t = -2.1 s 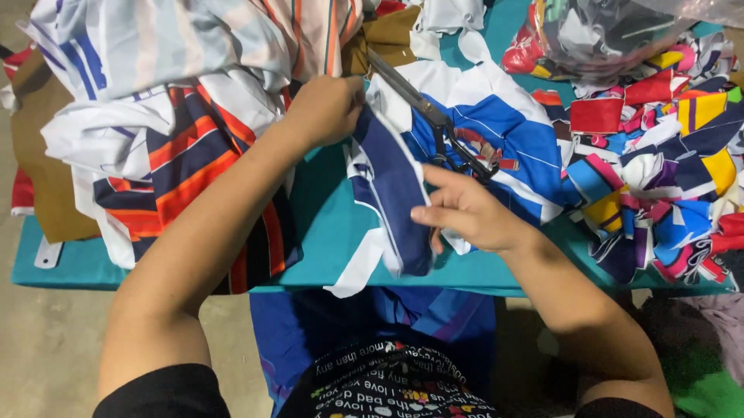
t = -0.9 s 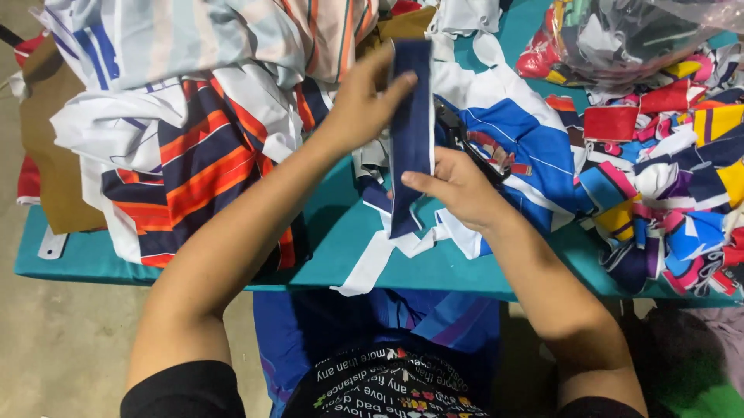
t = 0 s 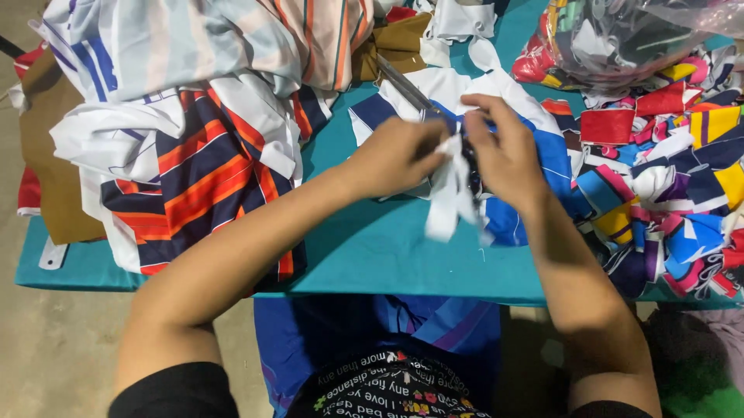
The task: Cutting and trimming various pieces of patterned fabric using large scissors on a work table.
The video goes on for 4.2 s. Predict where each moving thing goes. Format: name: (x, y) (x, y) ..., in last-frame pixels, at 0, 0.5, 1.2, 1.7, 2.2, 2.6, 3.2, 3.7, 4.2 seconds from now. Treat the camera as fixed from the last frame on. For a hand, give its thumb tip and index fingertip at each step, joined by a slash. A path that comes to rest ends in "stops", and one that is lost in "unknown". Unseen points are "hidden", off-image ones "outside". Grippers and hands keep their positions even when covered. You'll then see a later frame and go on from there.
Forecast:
large black scissors: (423, 106) (423, 106) (445, 120) (448, 122) (474, 127) (517, 127) (571, 49) (522, 68) (527, 63)
small white fabric strip: (446, 195) (393, 190) stops
blue and white patterned fabric: (529, 163) (508, 157) (511, 166) (511, 178) (495, 158) (493, 144) (495, 138) (470, 122) (466, 123)
left hand: (445, 157)/(443, 150) (461, 162)/(441, 161) (437, 194)/(435, 184) (442, 214)/(456, 205) (446, 203)/(450, 200) (444, 155)/(441, 171) (411, 134)/(416, 138) (402, 115)/(399, 108) (414, 115)/(423, 116)
right hand: (470, 112)/(464, 97) (503, 134)/(488, 142) (468, 175)/(469, 127) (459, 174)/(478, 145) (496, 189)/(508, 151) (478, 213)/(501, 156) (541, 113)/(572, 65) (485, 110)/(520, 82) (493, 107)/(522, 81)

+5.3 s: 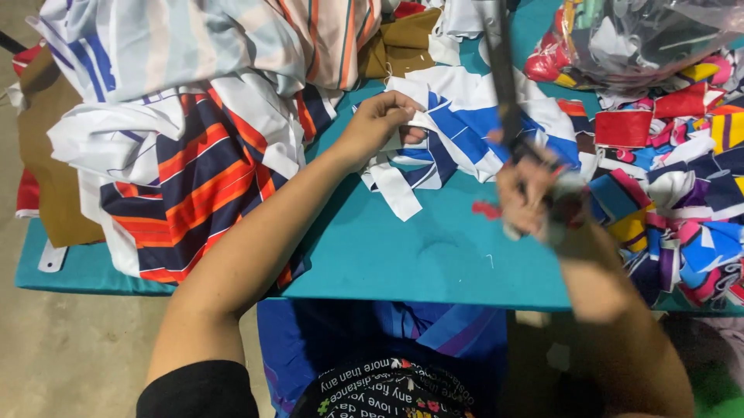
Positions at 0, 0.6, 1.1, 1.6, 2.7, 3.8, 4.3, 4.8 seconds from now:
large black scissors: (511, 122) (454, 208) (447, 192) (440, 190) (497, 127) stops
blue and white patterned fabric: (482, 130) (500, 131) (500, 133) (499, 133) (484, 132) (511, 132) stops
left hand: (412, 111)/(421, 111) (408, 104)/(419, 91) (412, 125)/(409, 83) (411, 133)/(408, 87) (422, 139)/(425, 139) (421, 123)/(422, 117) (425, 127)/(428, 123) (427, 132)/(433, 131)
right hand: (523, 158)/(497, 125) (464, 249)/(445, 215) (438, 224)/(423, 206) (442, 206)/(424, 227) (508, 144)/(540, 107) (430, 131)/(423, 110) (447, 123)/(444, 114) (428, 141)/(418, 95)

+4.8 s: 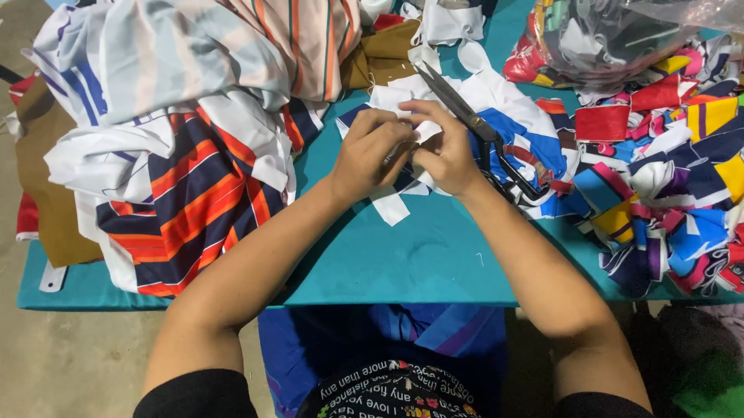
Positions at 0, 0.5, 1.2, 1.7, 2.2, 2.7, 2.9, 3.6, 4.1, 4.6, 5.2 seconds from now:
small white fabric strip: (389, 204) (391, 200) (426, 162) (418, 155) (424, 166) (404, 152) (384, 164) hidden hidden hidden (397, 144)
orange and navy striped fabric: (193, 197) (193, 197) (193, 197) (193, 197) (193, 197) (193, 197) (193, 197) (188, 185) (147, 141) (160, 160) (168, 153)
left hand: (414, 137)/(419, 136) (403, 130)/(407, 127) (375, 118)/(383, 105) (399, 139)/(411, 132) (409, 136)/(420, 137) (350, 165)/(350, 158) (261, 204)/(247, 203) (214, 192)/(198, 195) (200, 216)/(192, 210) (257, 163)/(260, 154) (409, 150)/(404, 112)
right hand: (416, 146)/(404, 102) (395, 162)/(396, 172) (415, 146)/(396, 144) (406, 135)/(401, 145) (413, 147)/(402, 106) (404, 156)/(402, 156) (390, 171)/(381, 165) (224, 246)/(219, 163) (159, 112)/(144, 65) (261, 172)/(256, 125) (409, 147)/(395, 117)

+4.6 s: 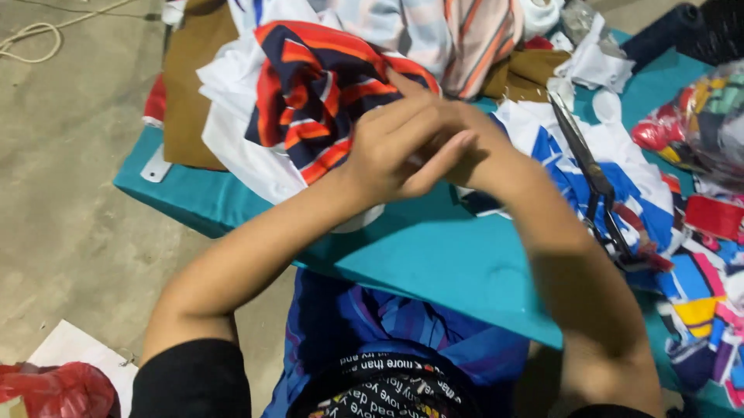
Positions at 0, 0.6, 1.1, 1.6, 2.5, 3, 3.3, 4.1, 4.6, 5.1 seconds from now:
small white fabric strip: hidden (529, 162) (514, 174) (522, 177) (525, 167) (545, 169) (528, 178) (513, 174) (517, 167) (517, 167)
orange and navy striped fabric: (325, 99) (341, 95) stops
left hand: (469, 139)/(469, 130) (545, 172)/(551, 134) (504, 165)/(512, 145) (505, 178)/(507, 171) (548, 44)/(539, 43) (578, 140)/(557, 149) (532, 175)/(532, 169) (498, 174)/(500, 173) (502, 166)/(502, 170) (498, 172)/(500, 170)
right hand: (400, 143)/(409, 96) (534, 168)/(531, 135) (520, 184)/(518, 175) (527, 178)/(521, 176) (540, 166)/(536, 171) (541, 164)/(541, 168) (531, 181)/(527, 178) (539, 174)/(537, 173) (543, 166)/(537, 168) (547, 163)/(542, 161)

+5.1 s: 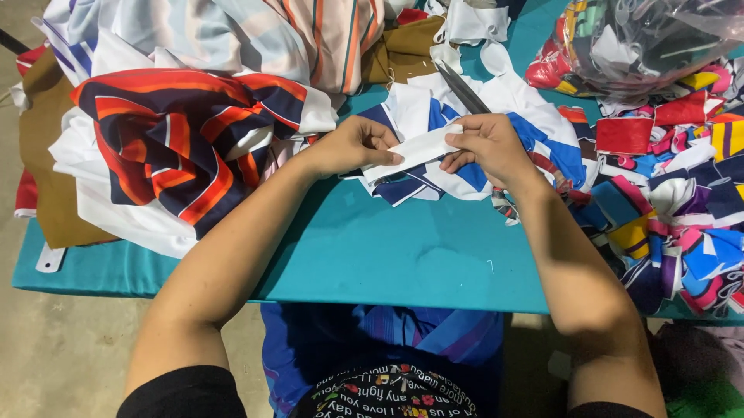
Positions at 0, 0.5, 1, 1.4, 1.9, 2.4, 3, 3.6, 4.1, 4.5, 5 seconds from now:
small white fabric strip: (416, 151) (426, 142) (401, 152) (411, 150) (413, 156) (406, 158) (409, 151) (402, 151) (410, 151) (408, 153) (405, 157)
blue and white patterned fabric: (529, 137) (529, 137) (529, 137) (529, 137) (529, 137) (529, 137) (529, 137) (529, 137) (529, 137) (510, 137) (484, 141)
left hand: (397, 162)/(400, 158) (398, 160)/(400, 158) (398, 157)/(400, 157) (405, 156)/(413, 139) (406, 160)/(409, 157) (402, 140)/(414, 148) (404, 154)/(411, 145) (403, 152)/(406, 144) (404, 156)/(402, 142) (406, 151)/(405, 140) (399, 153)/(398, 147)
right hand: (443, 138)/(439, 138) (456, 121)/(458, 116) (420, 150)/(411, 149) (424, 136)/(424, 137) (417, 147)/(432, 139) (417, 151)/(409, 152) (415, 147)/(419, 144) (412, 151)/(404, 153) (413, 157)/(416, 149) (431, 97)/(444, 94) (411, 113)/(410, 95)

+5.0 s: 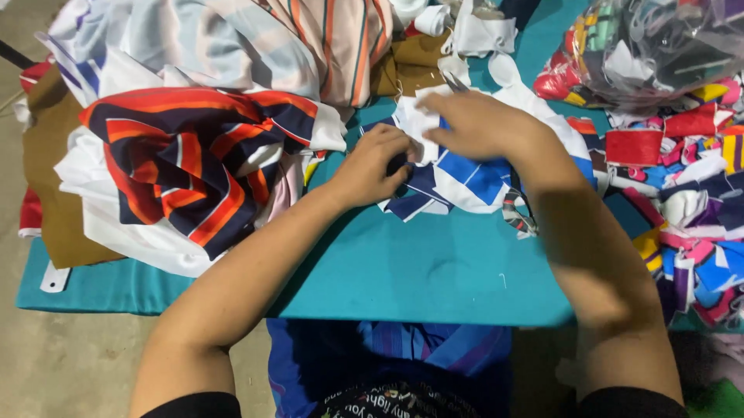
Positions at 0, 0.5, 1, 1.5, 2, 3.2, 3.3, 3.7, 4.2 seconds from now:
navy fabric strip with white edges: (416, 188) (416, 188) (412, 177) (402, 130) (437, 158) (439, 181) (465, 174) (437, 177) (432, 175)
left hand: (412, 168)/(411, 162) (408, 176)/(409, 177) (403, 163)/(399, 161) (350, 95)/(349, 106) (438, 178)/(436, 135) (374, 124)/(400, 110) (391, 145)/(416, 134) (434, 186)/(434, 146) (405, 141)/(397, 164)
right hand: (426, 129)/(423, 111) (512, 201)/(508, 162) (482, 142)/(492, 117) (443, 157)/(448, 147) (451, 165)/(451, 158) (438, 199)/(429, 200) (489, 169)/(477, 164) (436, 161)/(428, 150) (430, 175)/(426, 134)

